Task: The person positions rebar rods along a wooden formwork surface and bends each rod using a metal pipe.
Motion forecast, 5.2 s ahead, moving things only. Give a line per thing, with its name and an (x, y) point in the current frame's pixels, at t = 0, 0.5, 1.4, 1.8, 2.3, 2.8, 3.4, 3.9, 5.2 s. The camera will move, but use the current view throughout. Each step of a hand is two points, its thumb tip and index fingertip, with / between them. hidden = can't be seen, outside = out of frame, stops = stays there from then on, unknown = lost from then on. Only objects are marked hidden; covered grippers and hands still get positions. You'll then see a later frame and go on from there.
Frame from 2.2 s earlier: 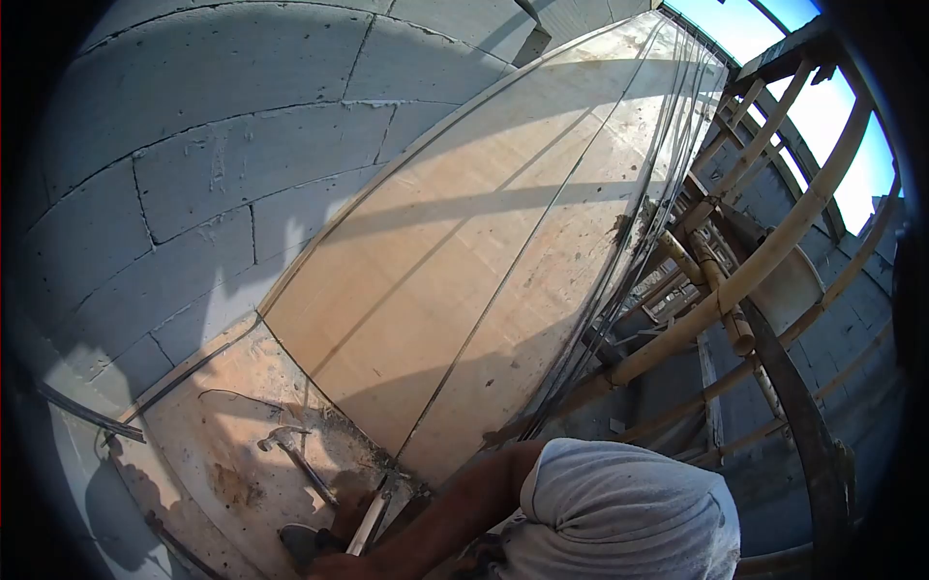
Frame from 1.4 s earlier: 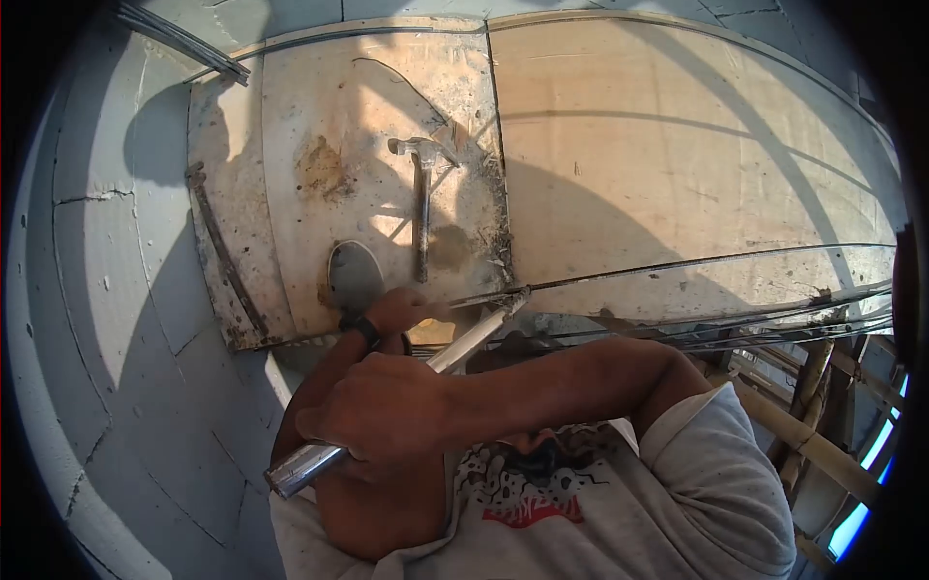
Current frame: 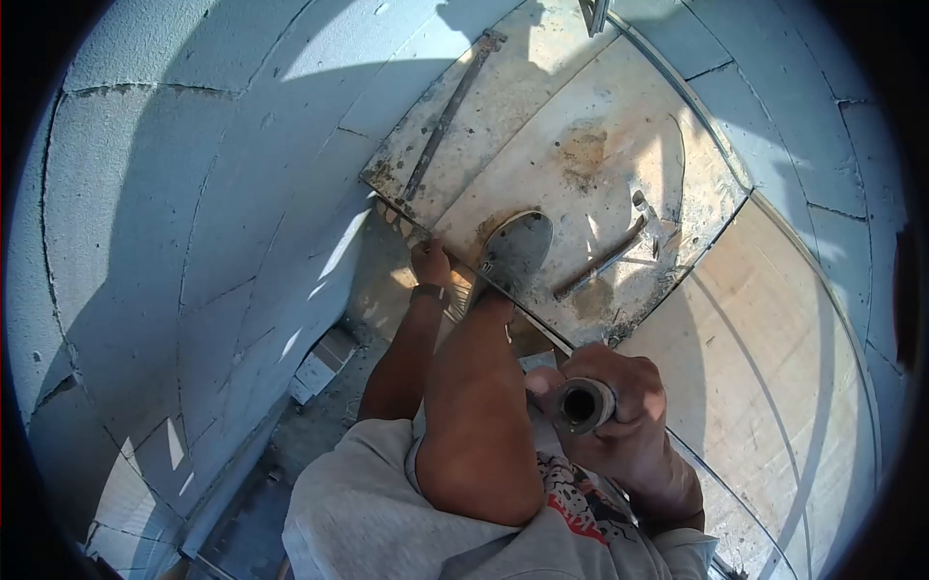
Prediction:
metal pipe rebar bender: (584, 403) (540, 394) (590, 337) (667, 312) (686, 290) (675, 263) (726, 283) (747, 265) (712, 234)
long steel rebar rod: (675, 438) (663, 431) (698, 382) (702, 380) (700, 371) (717, 350) (713, 344) (709, 344) (731, 314)
left hand: (432, 234)/(437, 241) (418, 226)/(430, 233) (477, 160)/(488, 181) (495, 136)/(508, 155) (513, 128)/(521, 152) (567, 124)/(569, 146) (543, 108)/(552, 132) (517, 76)/(528, 100) (559, 75)/(558, 96)
right hand: (535, 398)/(560, 379) (519, 391)/(520, 375) (571, 329)/(586, 322) (615, 321)/(626, 291) (645, 275)/(660, 259) (642, 249)/(652, 234) (712, 271)/(720, 273) (714, 243)/(730, 235) (691, 217)/(708, 221)

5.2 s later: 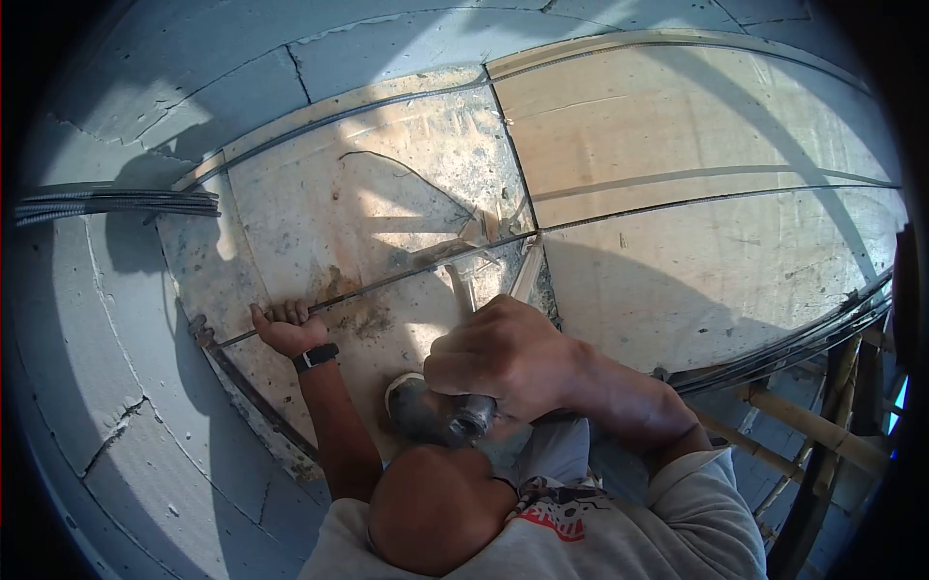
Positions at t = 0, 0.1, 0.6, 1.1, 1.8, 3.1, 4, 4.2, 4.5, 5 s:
metal pipe rebar bender: (486, 380) (490, 392) (450, 357) (429, 361) (418, 369) (650, 337) (693, 321) (694, 313) (720, 306) (691, 278)
long steel rebar rod: (610, 216) (613, 215) (580, 132) (572, 111) (532, 123) (576, 113) (587, 105) (587, 102) (585, 100) (577, 107)
left hand: (249, 305)/(271, 319) (247, 306)/(271, 320) (198, 240)/(221, 230) (197, 218)/(221, 196) (213, 210)/(227, 214) (258, 212)/(245, 206) (243, 222)/(233, 220) stops
right hand: (447, 414)/(464, 388) (453, 407)/(474, 382) (426, 427)/(414, 391) (413, 387)/(406, 349) (382, 383)/(397, 367) (599, 346)/(621, 335) (668, 311)/(668, 317) (671, 305)/(666, 309) (702, 294)/(695, 300) (712, 246)/(707, 255)

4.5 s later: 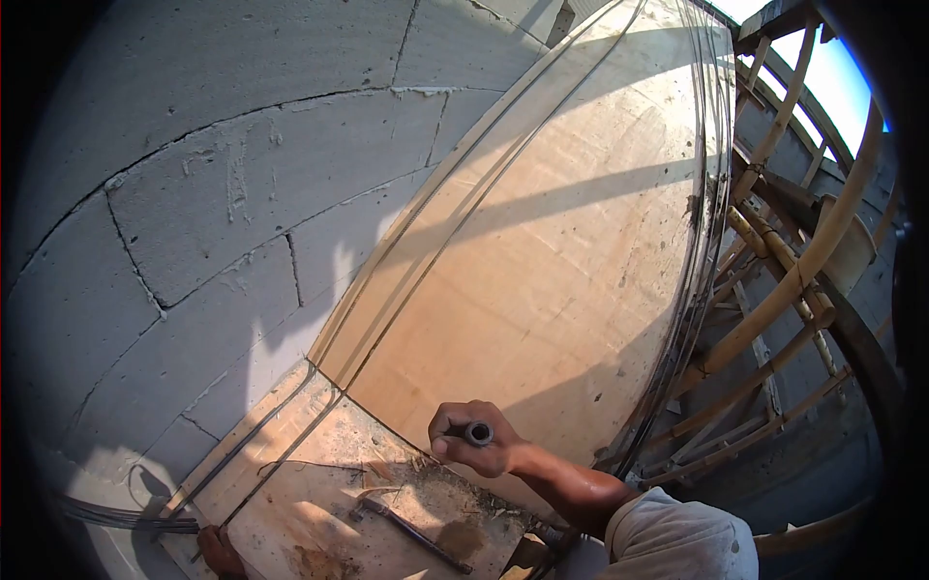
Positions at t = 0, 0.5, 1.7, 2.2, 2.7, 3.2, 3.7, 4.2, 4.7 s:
metal pipe rebar bender: (464, 434) (442, 431) (433, 437) (285, 410) (257, 418) (248, 469) (254, 475) (250, 475) (271, 486)
long steel rebar rod: (383, 331) (377, 344) (376, 346) (396, 311) (353, 368) (362, 368) (384, 354) (377, 352) (411, 374)
left hand: (222, 531)/(214, 531) (223, 529)/(215, 528) (224, 529)/(217, 528) (224, 531)/(217, 531) (223, 531)/(217, 530) (212, 532)/(199, 547) (203, 532)/(205, 546) (193, 549)/(197, 550) (185, 558)/(196, 562)
right hand: (433, 444)/(444, 446) (437, 402)/(445, 407) (433, 406)/(439, 409) (264, 391)/(278, 392) (235, 406)/(261, 401) (231, 485)/(250, 474) (237, 495)/(250, 480) (234, 494)/(251, 483) (248, 518)/(263, 508)

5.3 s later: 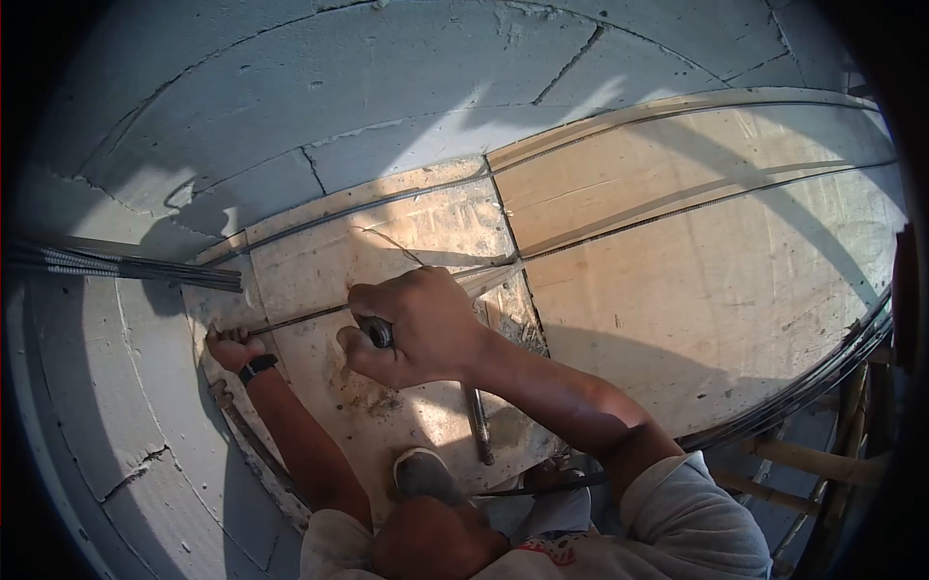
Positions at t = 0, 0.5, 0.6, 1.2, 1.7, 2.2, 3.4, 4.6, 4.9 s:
metal pipe rebar bender: (421, 312) (385, 314) (382, 328) (417, 339) (550, 402) (626, 412) (668, 460) (722, 473) (712, 475)
long steel rebar rod: (588, 239) (569, 216) (565, 223) (570, 208) (563, 197) (561, 197) (556, 189) stops
rusty iron bending key: (253, 442) (253, 442) (253, 442) (253, 442) (253, 442) (253, 442) (253, 442) (253, 442) (269, 463)
left hand: (206, 322)/(216, 329) (248, 315)/(227, 305) (278, 312)/(257, 294) (300, 294)/(290, 287) (299, 291)/(290, 284) (305, 293)/(294, 286) (487, 421)/(477, 394) (501, 481)/(486, 478) (319, 503)/(299, 508)
right hand: (357, 333)/(383, 322) (345, 336)/(366, 320) (347, 343)/(368, 334) (387, 370)/(415, 350) (524, 420)/(521, 406) (709, 339)/(685, 351) (724, 433)/(690, 434) (794, 482)/(770, 474) (789, 480)/(764, 476)

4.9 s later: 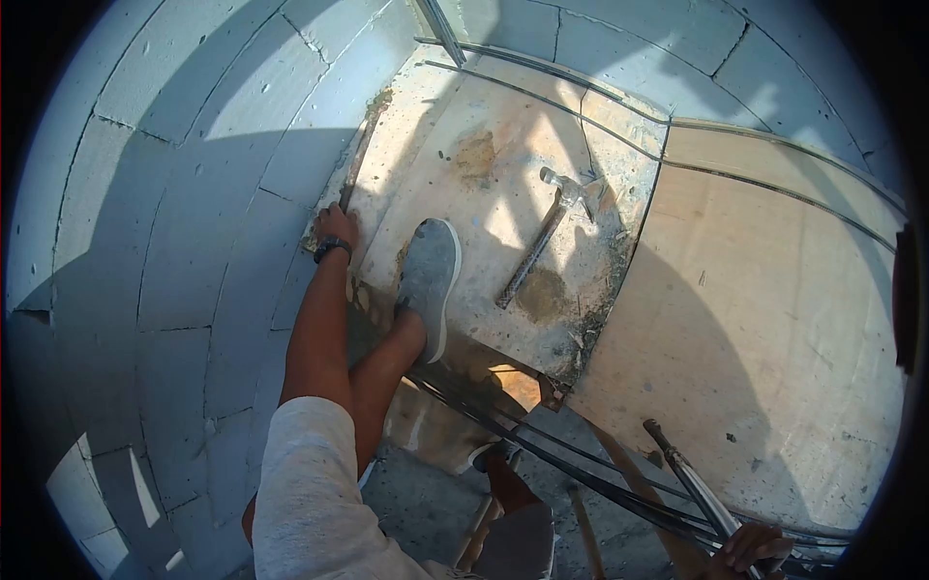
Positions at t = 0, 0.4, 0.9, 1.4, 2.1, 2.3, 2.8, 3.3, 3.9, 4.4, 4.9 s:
metal pipe rebar bender: (704, 496) (704, 508) (692, 519) (672, 528) (649, 532) (642, 522) (638, 531) outside outside outside outside
rusty iron bending key: (359, 157) (368, 142) (349, 217) (346, 262) (412, 442) (409, 478) (381, 527) hidden hidden hidden hidden
left hand: (350, 213)/(333, 203) (350, 174)/(359, 196) (334, 273)/(351, 295) (335, 351)/(344, 365) (410, 473)/(411, 491) (409, 500)/(410, 513) (395, 550)/(390, 551) (345, 366)/(347, 351) (562, 454)/(550, 445) (556, 454)/(546, 437) (629, 494)/(625, 483)
right hand: outside/(764, 549) (778, 555)/(747, 538) (766, 563)/(737, 549) (750, 575)/(721, 559) (732, 565)/(708, 551) (732, 554)/(709, 547) (716, 555)/(691, 543) outside outside outside outside

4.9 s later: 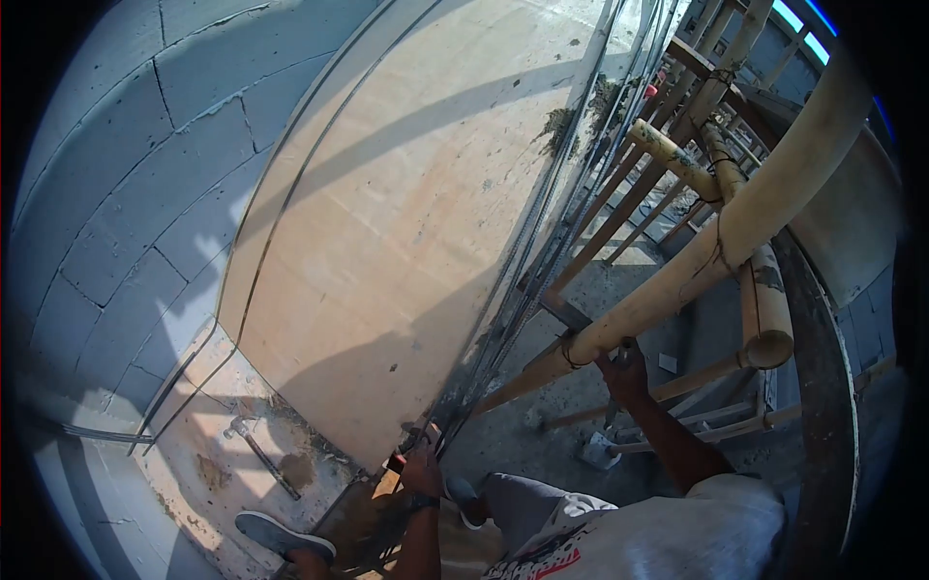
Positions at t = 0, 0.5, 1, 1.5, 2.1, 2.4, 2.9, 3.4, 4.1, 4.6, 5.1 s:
metal pipe rebar bender: (617, 384) (604, 377) (606, 374) (614, 367) (602, 373) (610, 364) (518, 472) (227, 511) (179, 542) (210, 571) outside
long steel rebar rod: (508, 297) (531, 231) (506, 238) (485, 268) (273, 456) (276, 465) (276, 436) (286, 466) (303, 452) (246, 505) (236, 530)
left hand: (431, 448)/(426, 447) (432, 466)/(418, 457) (395, 473)/(379, 469) (403, 468)/(396, 475) (306, 512)/(303, 535) (305, 499)/(305, 517) (314, 479)/(313, 497) (314, 498)/(315, 509) (304, 499)/(304, 503) (298, 573)/(303, 559) (290, 577)/(300, 567)
right hand: (594, 354)/(611, 335) (589, 350)/(604, 332) (589, 351)/(604, 329) (587, 355)/(600, 336) (591, 344)/(601, 328) (597, 349)/(602, 329) (489, 451)/(505, 453) (197, 500)/(221, 485) (158, 547)/(201, 541) outside/(212, 576) outside

